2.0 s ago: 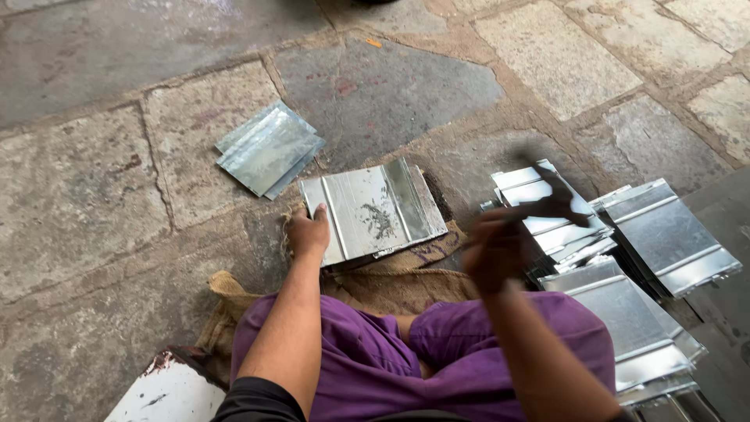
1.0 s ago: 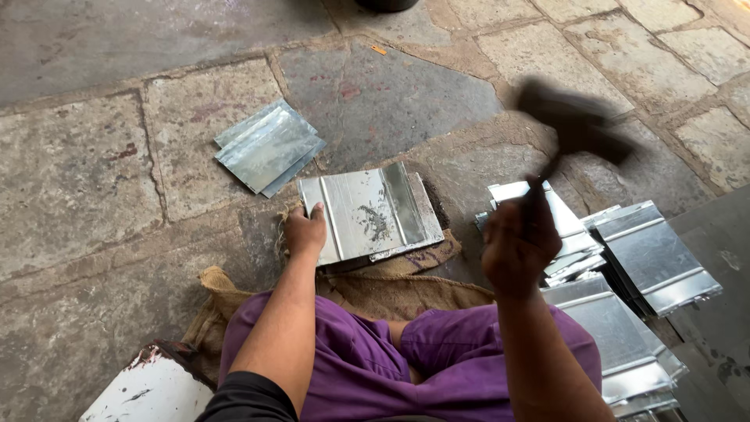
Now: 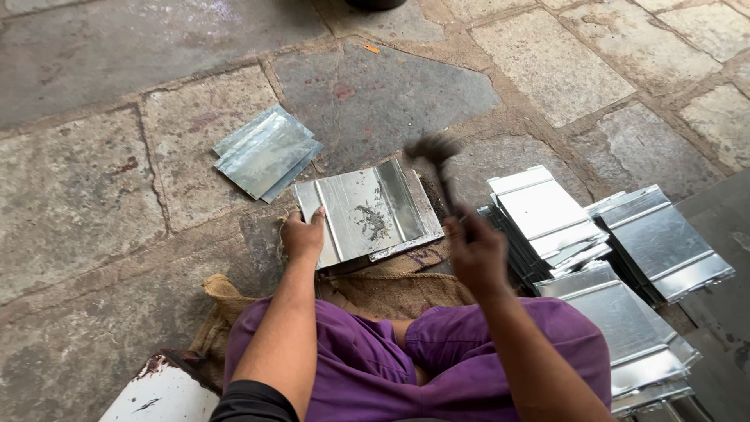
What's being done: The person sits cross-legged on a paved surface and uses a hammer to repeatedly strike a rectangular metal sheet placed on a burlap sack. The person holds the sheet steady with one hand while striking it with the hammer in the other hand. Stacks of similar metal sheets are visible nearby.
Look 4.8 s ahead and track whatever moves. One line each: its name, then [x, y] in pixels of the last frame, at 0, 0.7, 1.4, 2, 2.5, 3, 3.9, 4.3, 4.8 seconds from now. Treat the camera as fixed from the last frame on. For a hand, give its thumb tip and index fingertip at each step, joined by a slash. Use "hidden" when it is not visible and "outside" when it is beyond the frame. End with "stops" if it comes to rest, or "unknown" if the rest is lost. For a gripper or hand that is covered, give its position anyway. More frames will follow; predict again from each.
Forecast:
ball-peen hammer: [441, 171] [551, 138] [582, 213] [517, 212] [618, 198] [616, 151] [426, 200] [463, 221] [500, 222]
right hand: [452, 226]/[449, 219] [506, 217]/[506, 197] [478, 244]/[481, 224] [459, 251]/[459, 238] [541, 239]/[531, 235] [542, 232]/[530, 219] [442, 248]/[441, 242] [459, 259]/[455, 244] [480, 260]/[475, 252]

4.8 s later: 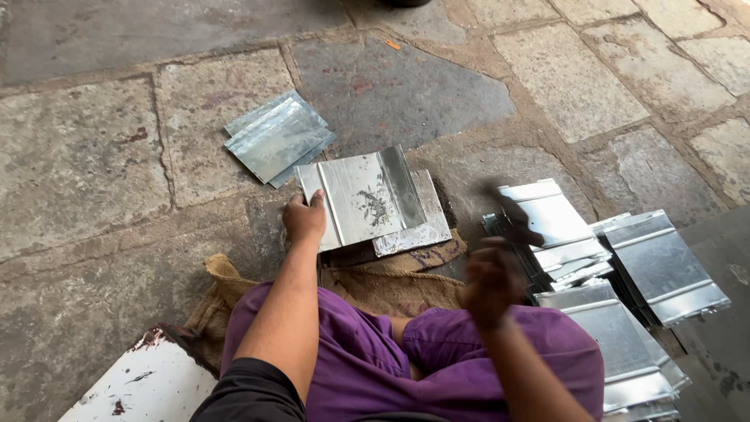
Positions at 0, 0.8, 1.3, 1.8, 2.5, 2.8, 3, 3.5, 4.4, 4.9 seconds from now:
ball-peen hammer: [509, 225] [442, 205] [450, 210] [447, 236] [474, 240] [455, 239] [456, 231] [556, 166] [433, 209] [422, 221]
ribbed rectangular metal sheet: [361, 199] [358, 199] [359, 197] [360, 197] [386, 217] [373, 221] [367, 214] [356, 200] stops
left hand: [319, 191]/[312, 204] [316, 190]/[309, 205] [317, 189]/[310, 202] [328, 192]/[309, 194] [312, 210]/[319, 189] [336, 205]/[312, 209] [318, 201]/[315, 212] [335, 197]/[298, 207] [332, 192]/[295, 200] [332, 192]/[302, 203]
right hand: [485, 261]/[480, 252] [461, 253]/[460, 238] [457, 265]/[453, 252] [455, 262]/[445, 271] [460, 260]/[462, 268] [448, 265]/[446, 269] [450, 264]/[450, 264] [511, 222]/[540, 189] [437, 249]/[440, 230] [435, 254]/[436, 241]

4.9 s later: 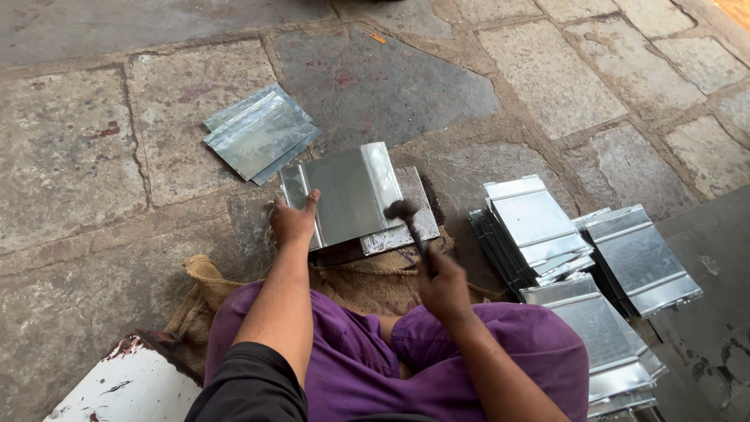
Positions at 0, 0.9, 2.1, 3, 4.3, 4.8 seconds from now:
ball-peen hammer: [411, 224] [607, 262] [502, 245] [531, 173] [618, 206] [522, 172]
ribbed rectangular metal sheet: [342, 196] [346, 201] [349, 204] [351, 210] [353, 215] [354, 217]
left hand: [319, 193]/[287, 203] [322, 196]/[284, 201] [323, 199]/[290, 203] [323, 202]/[289, 203] [325, 207]/[289, 207] [323, 209]/[279, 195]
right hand: [424, 257]/[424, 244] [525, 263]/[541, 245] [454, 252]/[459, 235] [500, 225]/[515, 204] [541, 237]/[543, 223] [489, 217]/[512, 189]

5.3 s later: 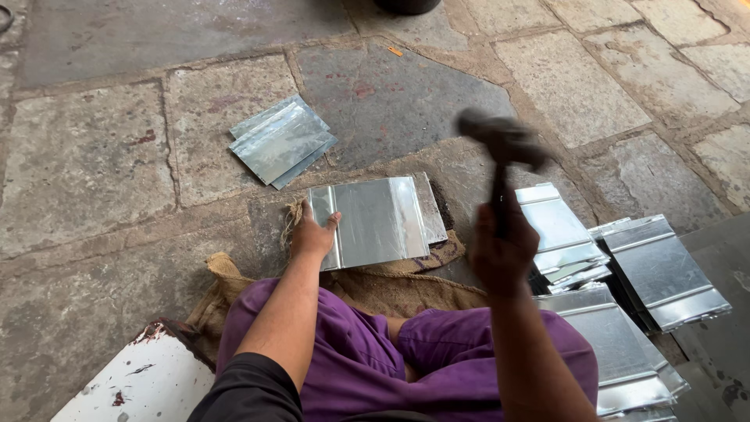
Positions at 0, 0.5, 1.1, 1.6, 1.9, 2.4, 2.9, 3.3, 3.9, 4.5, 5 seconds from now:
ball-peen hammer: [502, 162] [471, 165] [484, 162] [472, 162] [431, 204] [429, 199] [411, 200] [425, 195] [436, 200] [418, 218] [433, 202]
right hand: [483, 211]/[502, 185] [467, 208]/[473, 190] [472, 212]/[484, 188] [467, 212]/[472, 192] [440, 226]/[445, 206] [435, 225]/[440, 210] [424, 226]/[429, 214] [432, 224]/[436, 215] [444, 239]/[450, 221] [432, 245]/[437, 234] [439, 229]/[444, 221]

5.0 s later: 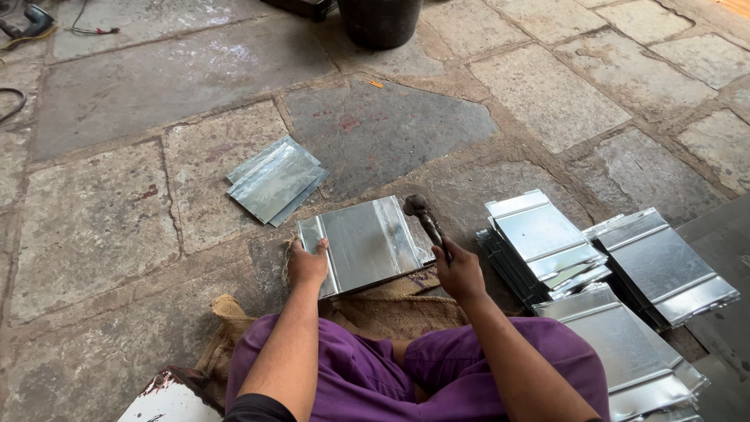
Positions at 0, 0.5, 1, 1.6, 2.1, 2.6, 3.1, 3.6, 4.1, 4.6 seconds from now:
ball-peen hammer: [425, 218] [446, 226] [471, 224] [476, 221] [481, 223] [478, 210] [579, 204] [470, 178] [441, 204] [410, 233]
ribbed rectangular metal sheet: [357, 245] [347, 237] [385, 233] [383, 238] [390, 231] [333, 211] [336, 226] stops
left hand: [326, 239]/[298, 242] [309, 227]/[306, 221] [433, 224]/[407, 197] [322, 289]/[346, 239] [339, 251]/[360, 237] [288, 218]/[289, 226] [308, 221]/[267, 213] [312, 222]/[278, 213] stops
right hand: [434, 244]/[439, 235] [450, 248]/[445, 254] [468, 239]/[462, 245] [468, 239]/[466, 246] [471, 241]/[471, 245] [469, 237]/[471, 238] [506, 245]/[539, 213] [459, 229]/[465, 219] [443, 240]/[453, 220] [425, 257]/[426, 235]

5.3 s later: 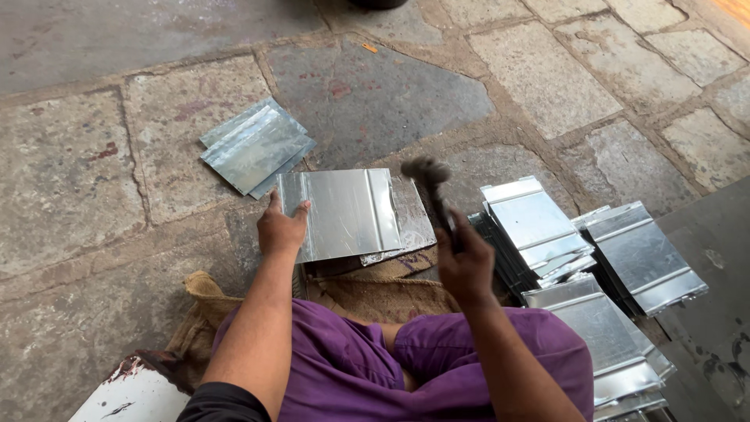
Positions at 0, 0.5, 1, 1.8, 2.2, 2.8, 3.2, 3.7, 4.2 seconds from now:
ball-peen hammer: [434, 191] [421, 209] [412, 215] [494, 162] [422, 191] [433, 182] [420, 203] [412, 210] [428, 209]
left hand: [310, 202]/[271, 191] [312, 207]/[274, 194] [313, 210]/[276, 200] [310, 213]/[273, 203] [314, 216]/[273, 204] [311, 215]/[271, 203] [314, 216]/[273, 205] [311, 215]/[272, 209] [295, 213]/[286, 222]
right hand: [439, 231]/[447, 208] [425, 242]/[431, 221] [421, 242]/[423, 225] [479, 210]/[482, 187] [431, 218]/[434, 204] [438, 219]/[444, 202] [423, 234]/[422, 227] [427, 237]/[430, 219] [434, 238]/[438, 232]

